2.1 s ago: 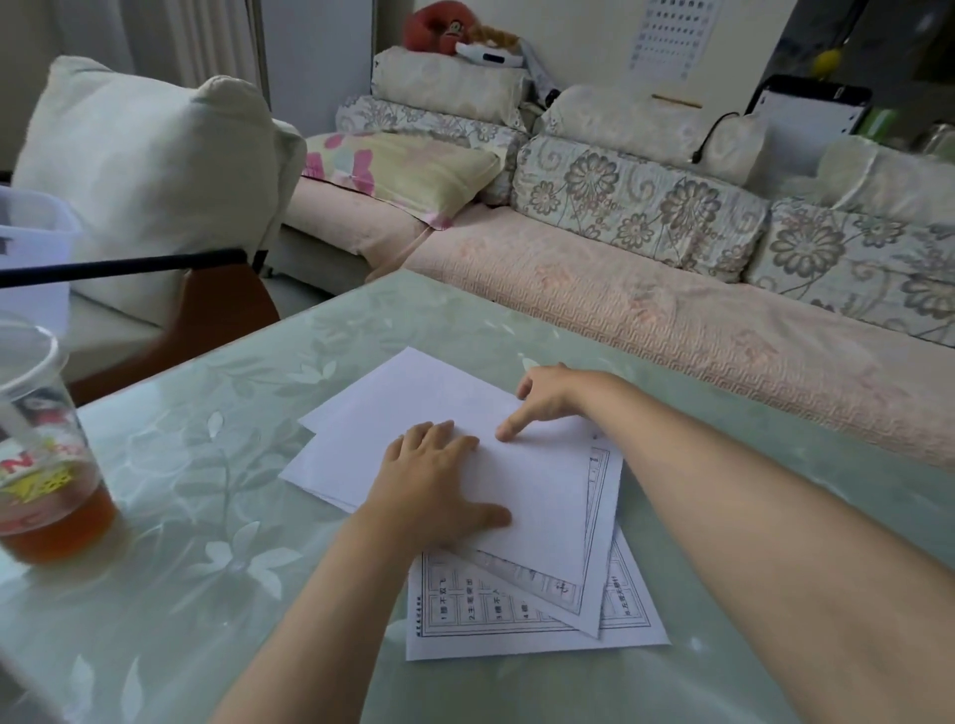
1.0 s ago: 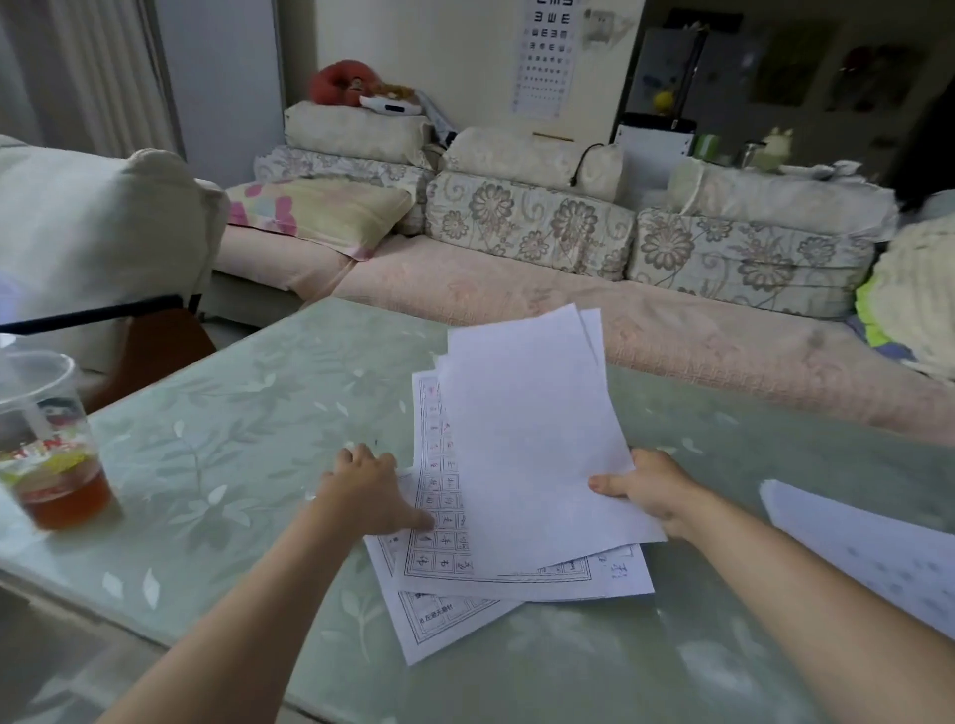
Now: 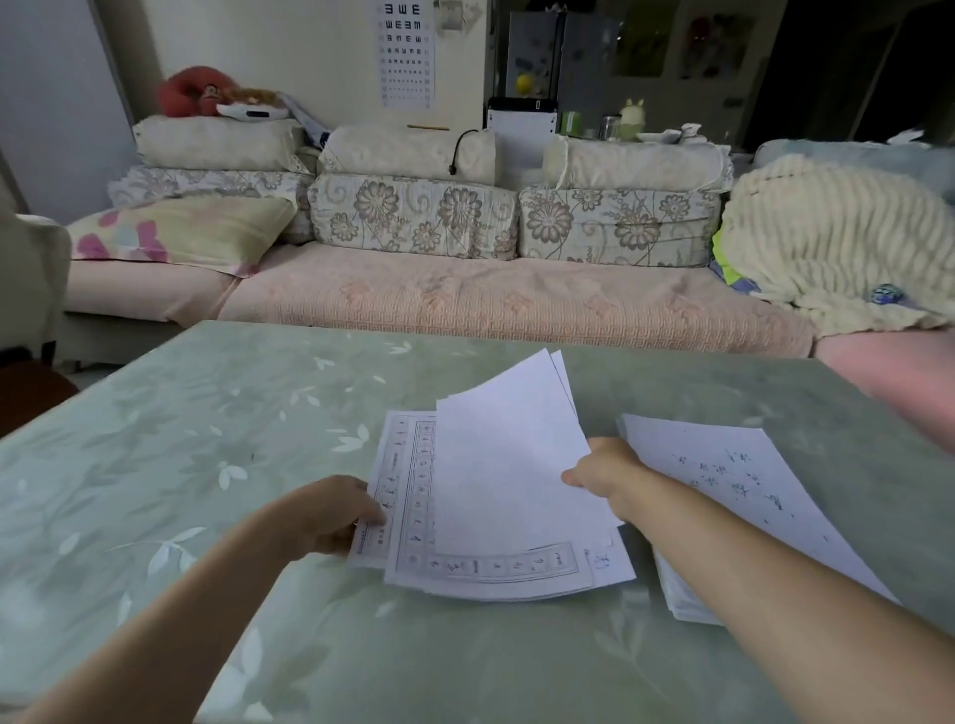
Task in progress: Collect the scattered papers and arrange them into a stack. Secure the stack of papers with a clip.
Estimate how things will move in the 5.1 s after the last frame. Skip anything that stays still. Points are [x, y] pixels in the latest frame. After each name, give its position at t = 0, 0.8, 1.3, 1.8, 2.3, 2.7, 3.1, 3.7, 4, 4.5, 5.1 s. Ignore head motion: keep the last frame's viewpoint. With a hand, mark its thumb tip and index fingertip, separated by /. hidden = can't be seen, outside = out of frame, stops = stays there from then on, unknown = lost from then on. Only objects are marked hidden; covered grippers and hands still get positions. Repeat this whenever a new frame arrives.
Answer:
white paper sheets: [495, 485] [469, 436] [497, 348] [516, 386] [554, 425] [723, 496] [734, 529] [617, 515] [614, 521] [594, 513] [594, 513]
black binder clip: hidden hidden outside outside outside outside outside outside outside outside [856, 566]
left hand: [375, 519]/[386, 518] [400, 459]/[394, 425] [449, 356]/[424, 330] [456, 352]/[440, 320] [485, 391]/[476, 375] [641, 454]/[652, 456] [677, 481]/[631, 458] [571, 482]/[538, 458] [608, 457]/[577, 420] outside [870, 579]/[868, 568]
right hand: [564, 478]/[574, 461] [537, 455]/[553, 429] [564, 385]/[577, 344] [590, 388]/[591, 346] [627, 415]/[621, 385] [801, 481]/[780, 472] [805, 506]/[803, 511] [702, 518]/[668, 499] [706, 489]/[705, 464] outside [954, 604]/[913, 579]

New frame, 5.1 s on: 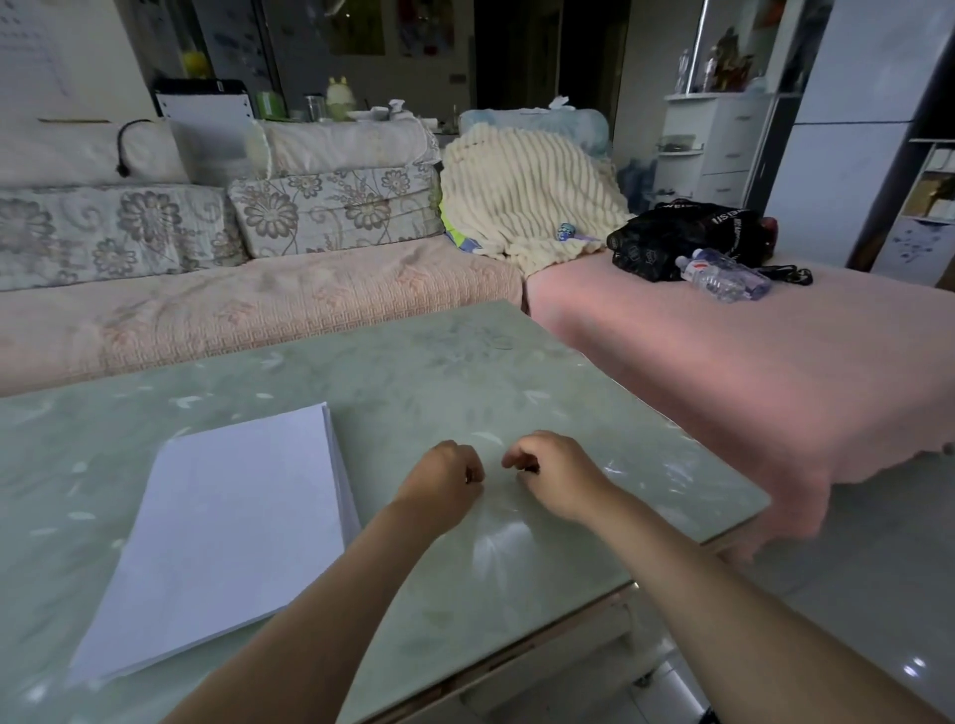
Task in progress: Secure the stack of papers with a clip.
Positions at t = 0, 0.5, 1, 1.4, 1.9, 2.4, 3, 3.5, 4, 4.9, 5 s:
white paper sheets: [231, 530] [231, 530] [231, 530] [231, 530] [231, 530] [240, 519] [235, 529] [239, 529] [181, 473] [128, 451] [124, 449]
black binder clip: [472, 475] [409, 460] [103, 519] outside stops
black binder clip: [527, 464] [474, 467] [153, 494] [14, 550] [4, 556] outside stops
left hand: [477, 482]/[478, 473] [417, 460]/[418, 450] [113, 517]/[114, 504] outside [61, 530]/[66, 500] [178, 527]/[137, 498] [178, 544]/[133, 506] [178, 540]/[131, 507] [114, 458]/[98, 453] [30, 450]/[1, 418] [26, 449]/outside
right hand: [532, 475]/[508, 467] [473, 475]/[462, 471] [153, 503]/[167, 493] [20, 561]/[28, 550] [122, 491]/[125, 474] [284, 489]/[319, 450] [301, 480]/[300, 480] [291, 488]/[314, 478] [273, 451]/[259, 415] [233, 418]/[249, 381] [231, 425]/[230, 385]

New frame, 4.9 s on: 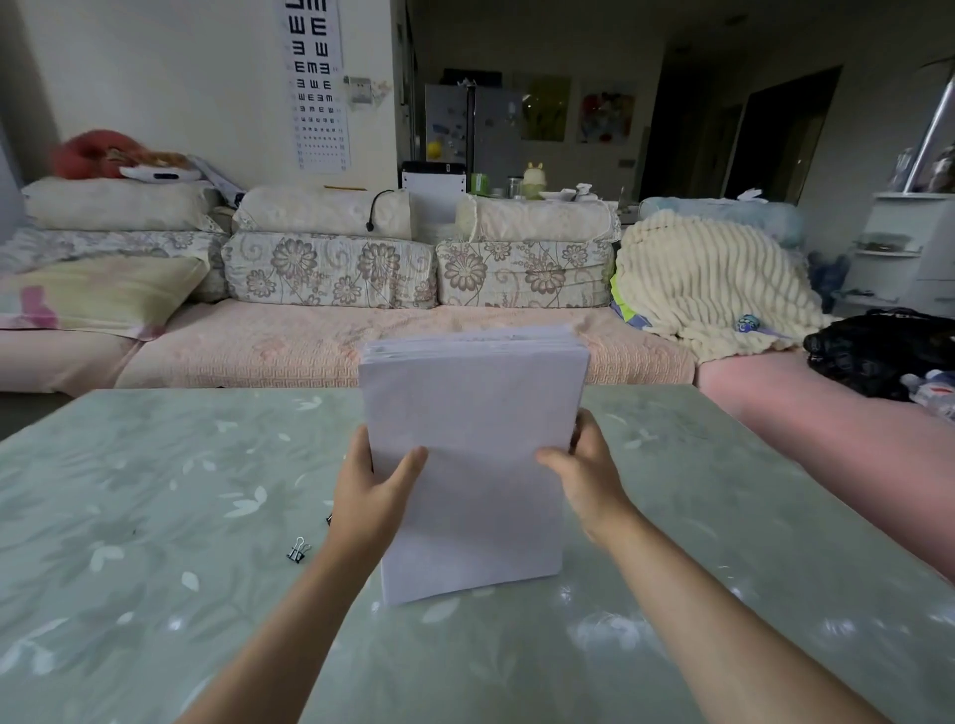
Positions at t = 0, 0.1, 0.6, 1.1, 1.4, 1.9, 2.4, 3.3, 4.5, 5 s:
white paper sheets: [473, 466] [473, 464] [465, 470] [472, 486] [515, 458] [504, 484] [507, 488] stops
left hand: [425, 450]/[407, 421] [423, 448]/[406, 419] [431, 432]/[414, 417] [458, 442]/[450, 409] [380, 450]/[379, 436] [402, 404]/[398, 421] [398, 405]/[398, 386] [435, 443]/[432, 426] [526, 435]/[531, 389] [499, 435]/[498, 421]
right hand: [535, 457]/[540, 427] [532, 462]/[528, 428] [547, 389]/[581, 290] [556, 420]/[569, 410] [613, 438]/[612, 415] [606, 467]/[601, 440] [601, 461]/[597, 433] [608, 456]/[603, 436] [598, 471]/[588, 452] [618, 444]/[632, 389]

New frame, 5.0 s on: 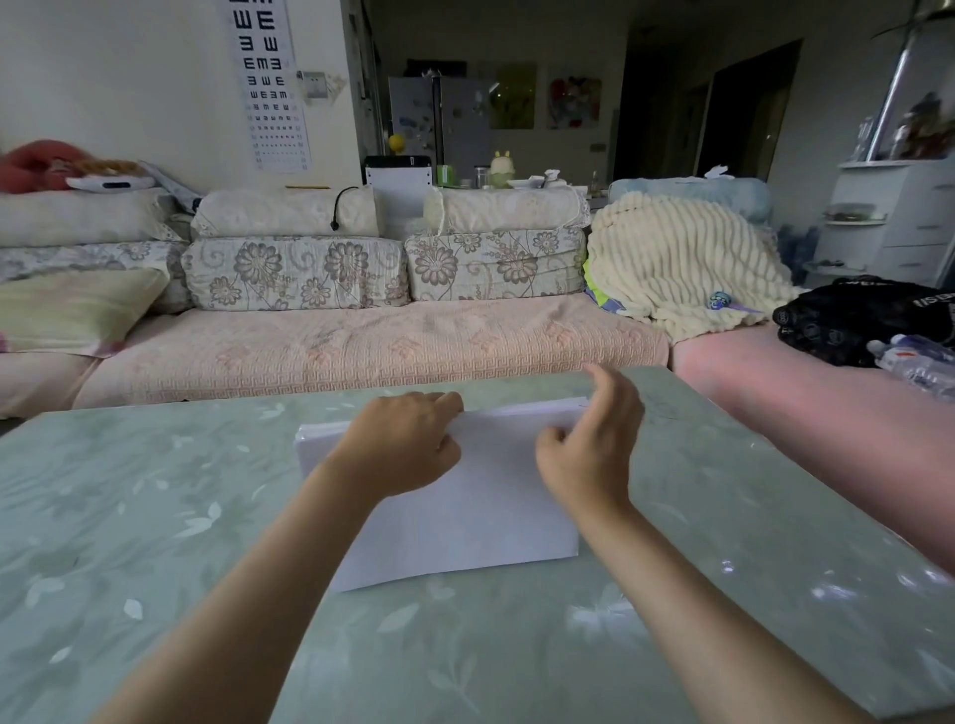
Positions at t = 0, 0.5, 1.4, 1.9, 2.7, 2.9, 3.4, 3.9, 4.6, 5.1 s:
black binder clip: hidden hidden hidden [445, 606] [450, 612] [450, 612] [450, 612] [450, 612] [525, 470] [549, 384]
left hand: [444, 433]/[445, 418] [400, 444]/[392, 434] [253, 576]/[270, 576] [449, 624]/[464, 598] [397, 438]/[391, 431] [399, 433]/[392, 424] [522, 417]/[511, 403] stops
right hand: [568, 434]/[580, 375] [470, 432]/[474, 429] [414, 446]/[444, 434] [414, 445]/[443, 431] [457, 436]/[468, 418] [533, 424]/[533, 408] [540, 427]/[537, 408] [475, 580]/[458, 561] [536, 485]/[529, 451] [559, 385]/[551, 374]

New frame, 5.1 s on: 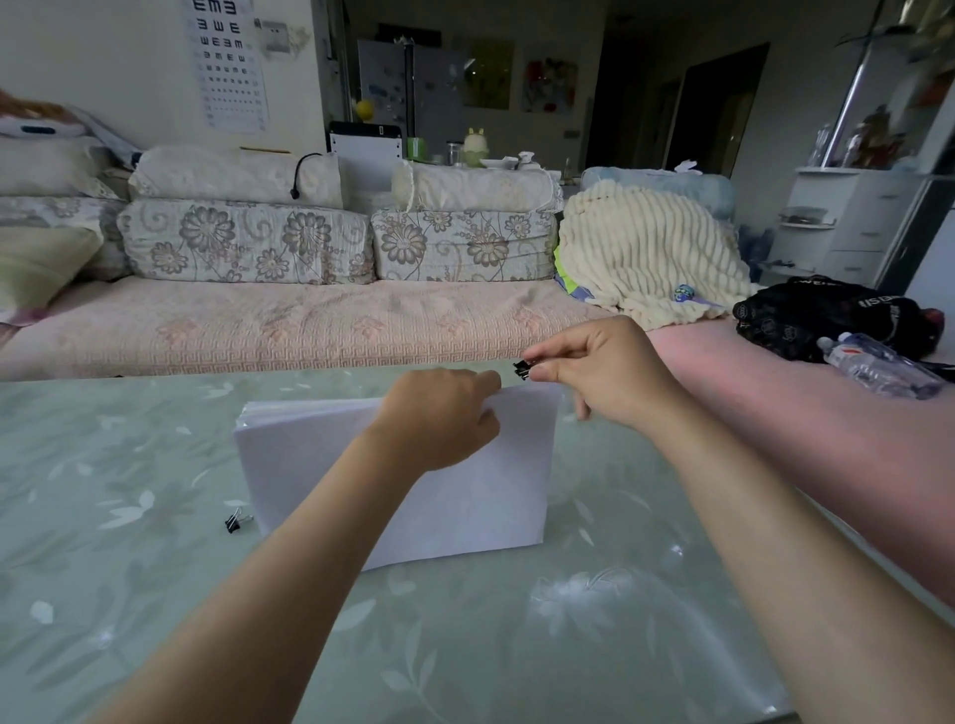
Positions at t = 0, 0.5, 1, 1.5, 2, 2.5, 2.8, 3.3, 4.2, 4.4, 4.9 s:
black binder clip: [524, 369] [510, 383] [508, 384] [506, 387] [509, 389] [507, 392] [504, 383] [510, 380] [505, 390] [510, 391] [514, 395]
right hand: [534, 370]/[526, 359] [520, 381]/[513, 369] [517, 385]/[506, 365] [516, 385]/[512, 375] [519, 386]/[512, 377] [511, 395]/[500, 382] [515, 381]/[503, 371] [518, 376]/[510, 366] [517, 384]/[506, 376] [518, 384]/[505, 379] [517, 389]/[502, 388]

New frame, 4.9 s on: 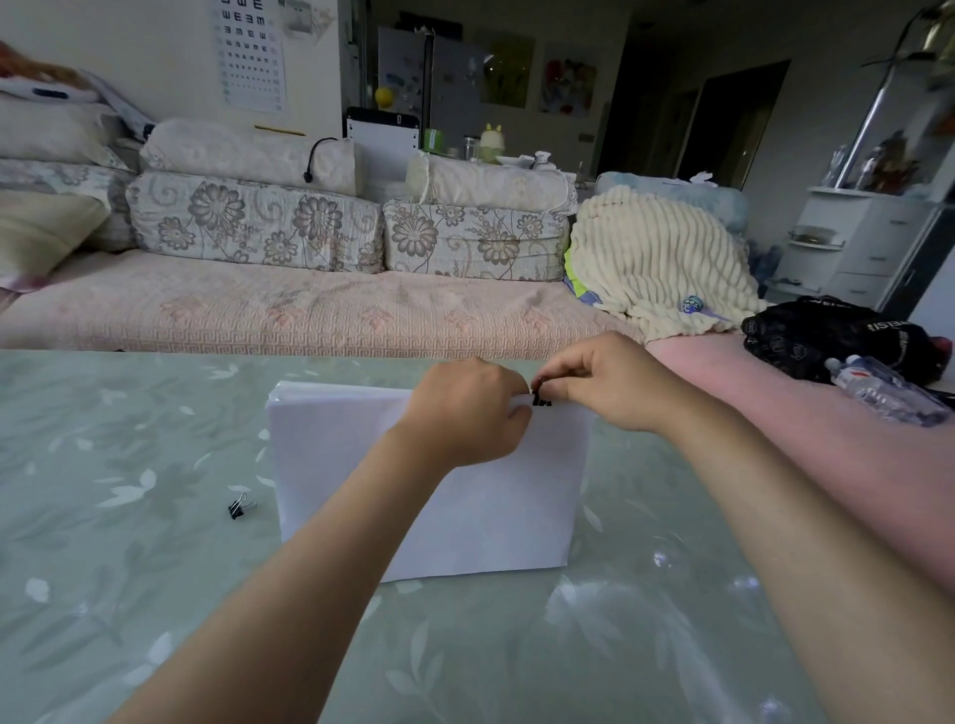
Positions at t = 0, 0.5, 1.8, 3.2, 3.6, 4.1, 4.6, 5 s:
white paper sheets: [430, 484] [435, 490] [439, 496] [462, 478] stops
black binder clip: [540, 397] [549, 398] hidden [561, 403] stops
black binder clip: [236, 508] [236, 508] [236, 508] [268, 576] [360, 616] [360, 616] [369, 616] [351, 454]
left hand: [527, 391]/[510, 402] [532, 399]/[516, 402] [460, 409]/[465, 395] [263, 587]/[284, 580] [391, 556]/[393, 546] [336, 392]/[346, 393] [333, 385]/[351, 384] [335, 391]/[351, 387]
right hand: [542, 391]/[528, 390] [536, 364]/[550, 392] [506, 420]/[501, 381] [375, 414]/[386, 397] [371, 414]/[387, 397] [374, 415]/[374, 387] [369, 601]/[400, 609] [375, 439]/[365, 430]

